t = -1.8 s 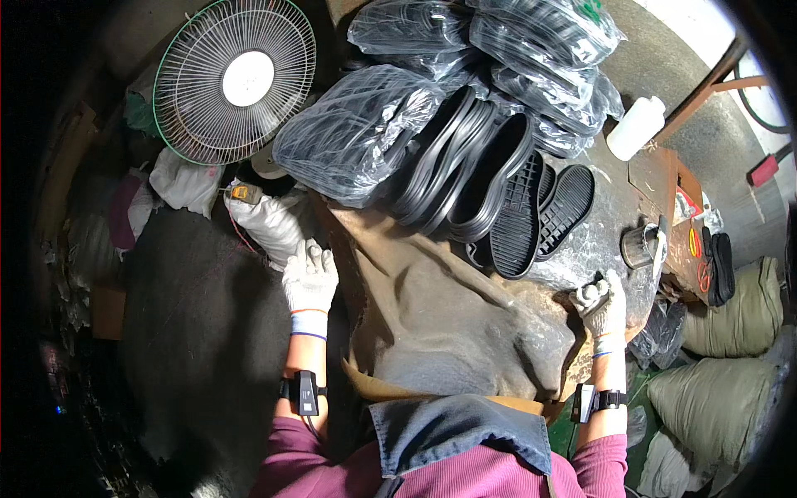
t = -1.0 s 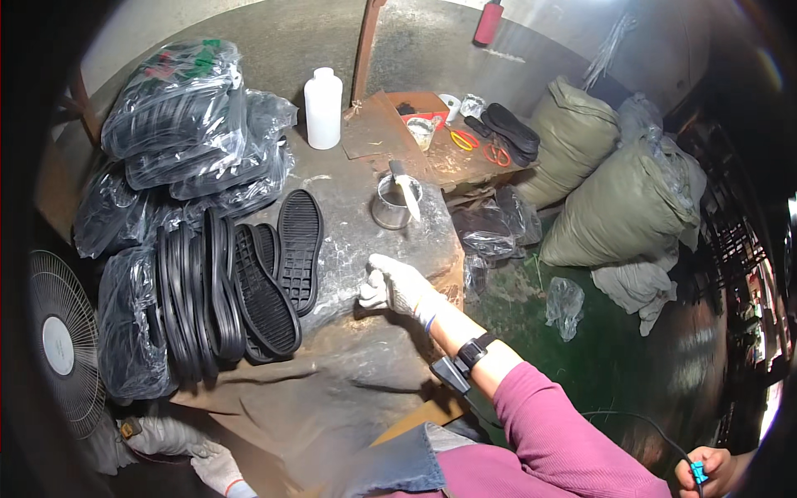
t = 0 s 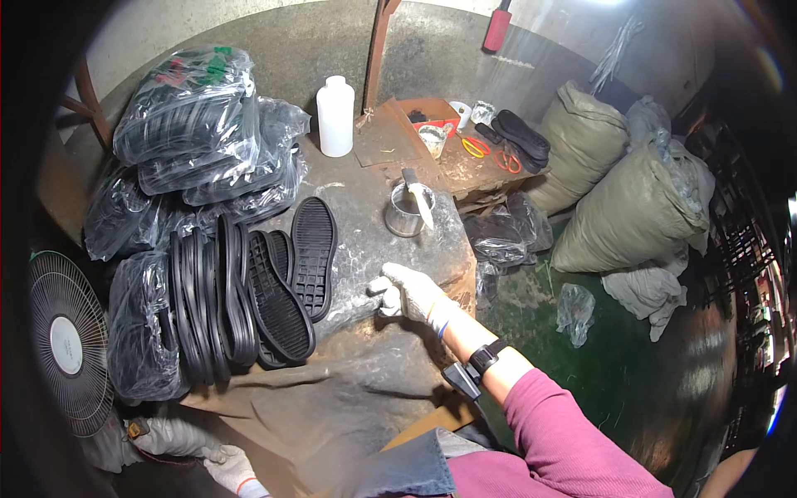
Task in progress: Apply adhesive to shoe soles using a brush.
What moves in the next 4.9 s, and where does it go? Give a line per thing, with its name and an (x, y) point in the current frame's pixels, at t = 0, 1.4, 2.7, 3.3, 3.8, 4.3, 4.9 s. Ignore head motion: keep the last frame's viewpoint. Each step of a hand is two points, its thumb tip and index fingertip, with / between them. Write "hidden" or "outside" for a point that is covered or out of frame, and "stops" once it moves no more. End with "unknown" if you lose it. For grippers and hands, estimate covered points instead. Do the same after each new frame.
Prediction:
left hand: (203, 465)/(198, 450) (203, 464)/(199, 449) (200, 457)/(199, 444) (205, 467)/(201, 453) (203, 457)/(198, 446) (202, 462)/(201, 460) (207, 474)/(214, 476)

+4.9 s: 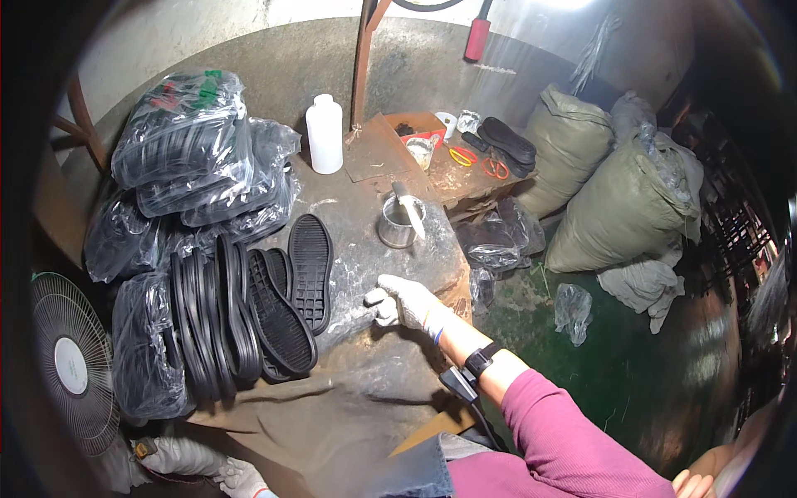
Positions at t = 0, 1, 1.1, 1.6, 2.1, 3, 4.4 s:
left hand: (217, 479)/(224, 481) (217, 466)/(210, 450) (216, 474)/(209, 459) (215, 468)/(209, 450) (217, 465)/(213, 447) (203, 380)/(211, 357) (226, 371)/(194, 345)
right hand: (383, 279)/(372, 293) (394, 268)/(384, 282) (395, 271)/(390, 280) (399, 270)/(392, 278) (399, 268)/(392, 280) (405, 268)/(401, 275) (389, 275)/(382, 283)

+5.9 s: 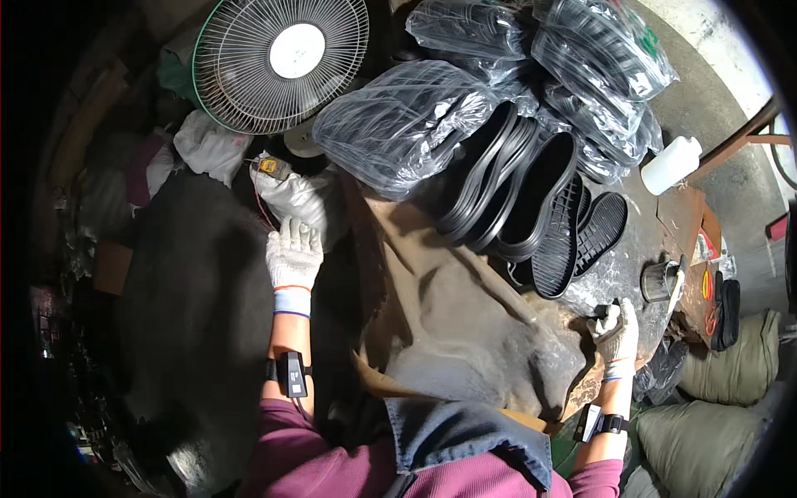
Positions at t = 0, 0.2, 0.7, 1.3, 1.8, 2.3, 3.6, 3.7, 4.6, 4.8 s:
stack of black rubber soles: (530, 197) (530, 197) (530, 197) (530, 197) (530, 197) (531, 207) (538, 305) (541, 307) (608, 319) (608, 319)
black rubber shoe sole: (474, 166) (474, 166) (474, 166) (474, 166) (474, 166) (484, 175) (495, 264) (495, 270) (497, 355) (512, 367)
black rubber shoe sole: hidden hidden hidden hidden hidden (510, 186) (544, 306) (546, 304) (541, 283) (541, 283)
left hand: (270, 235)/(288, 219) (278, 239)/(295, 223) (285, 243)/(302, 229) (301, 234)/(322, 220) (427, 178)/(432, 173) (456, 176)/(467, 176) (458, 266)/(468, 249) (451, 268)/(452, 247) (450, 383)/(465, 335) (447, 408)/(500, 405)
right hand: (627, 305)/(618, 308) (627, 302)/(617, 311) (626, 304)/(619, 310) (621, 304)/(612, 306) (605, 285)/(602, 270) (582, 242)/(589, 234) (567, 343)/(555, 324) (573, 352)/(566, 338) (680, 287)/(676, 276) (673, 287)/(673, 285)

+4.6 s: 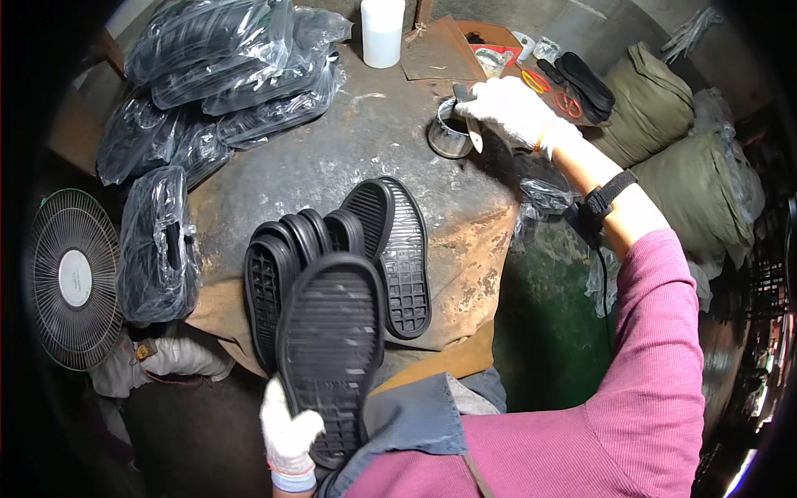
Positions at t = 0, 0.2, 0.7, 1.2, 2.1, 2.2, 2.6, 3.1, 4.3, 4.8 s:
adhesive brush with pale handle: (470, 117) (471, 117) (476, 106) (467, 112) (512, 106) (507, 101) (417, 115) (367, 184) (416, 208) (451, 133)
black rubber shoe sole: (329, 355) (324, 370) (299, 298) (296, 301) (308, 210) (313, 213) (367, 225) (355, 226) (350, 204) (372, 227)
left hand: (306, 414)/(294, 362) (279, 453)/(362, 397) (261, 341)/(327, 319) (262, 342)/(327, 318) (265, 233)/(335, 208) (273, 232)/(340, 208) (313, 240)/(378, 226) (300, 239)/(371, 230) (312, 245)/(344, 226) (312, 242)/(371, 234)
right hand: (478, 113)/(466, 108) (473, 119)/(472, 117) (473, 101)/(475, 96) (464, 122)/(468, 117) (517, 113)/(512, 112) (515, 117)/(511, 115) (437, 110)/(434, 104) (377, 189)/(371, 169) (398, 229)/(390, 206) (439, 136)/(434, 121)

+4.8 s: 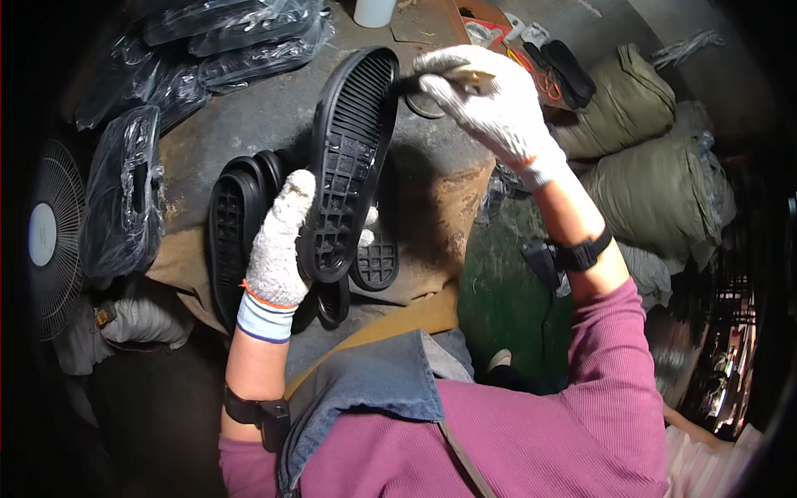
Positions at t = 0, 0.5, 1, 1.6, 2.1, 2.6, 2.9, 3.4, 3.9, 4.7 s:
adhesive brush with pale handle: (438, 82) (417, 98) (416, 123) (375, 128) (437, 88) (469, 83) (483, 77) (390, 145) (374, 173) (369, 243)
black rubber shoe sole: (350, 164) (359, 190) (358, 209) (336, 211) (326, 205) (344, 185) (351, 186) (346, 193) (349, 194) (297, 143)
left hand: (285, 179)/(345, 177) (304, 211)/(354, 204) (303, 217)/(368, 216) (281, 222)/(353, 212) (265, 225)/(334, 211) (284, 193)/(351, 188) (296, 192)/(359, 188) (290, 198)/(359, 197) (296, 194)/(349, 177) (227, 176)/(293, 157)
right hand: (427, 83)/(423, 70) (422, 118)/(416, 100) (415, 137)/(408, 120) (387, 151)/(384, 131) (442, 85)/(444, 87) (485, 85)/(481, 76) (509, 81)/(502, 78) (386, 142)/(385, 130) (372, 181)/(367, 164) (388, 254)/(378, 235)

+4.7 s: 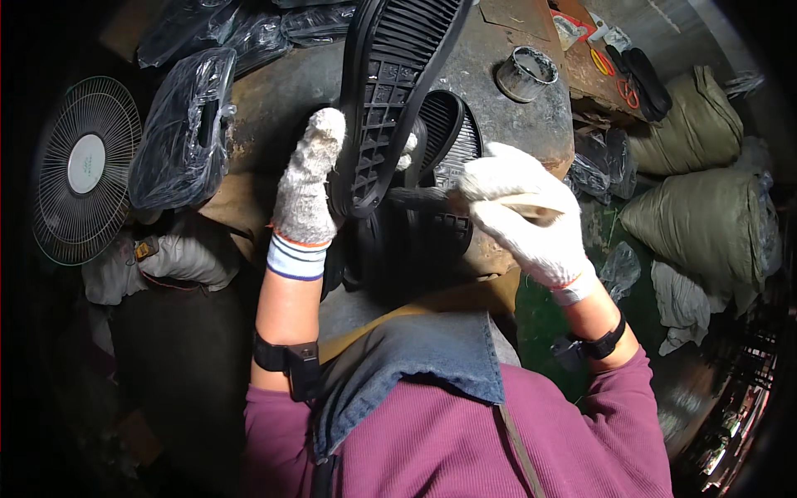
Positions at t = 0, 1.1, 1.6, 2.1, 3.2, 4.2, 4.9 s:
adhesive brush with pale handle: (458, 202) (487, 73) (482, 68) (496, 59) (540, 61) (510, 63) (446, 164)
black rubber shoe sole: (392, 93) (398, 169) (260, 321) hidden hidden hidden hidden
black rubber shoe sole: (300, 199) (300, 199) (300, 199) (300, 199) (299, 107) (433, 154) (409, 139)
left hand: (314, 112)/(384, 108) (339, 195)/(399, 190) (229, 344)/(271, 320) (220, 291)/(220, 272) (279, 138)/(284, 102) (376, 150)/(452, 166) (359, 141)/(431, 138)
right hand: (475, 216)/(468, 195) (492, 84)/(486, 64) (513, 80)/(498, 56) (528, 68)/(522, 55) (554, 63)/(553, 62) (538, 67)/(527, 55) (440, 165)/(434, 147)

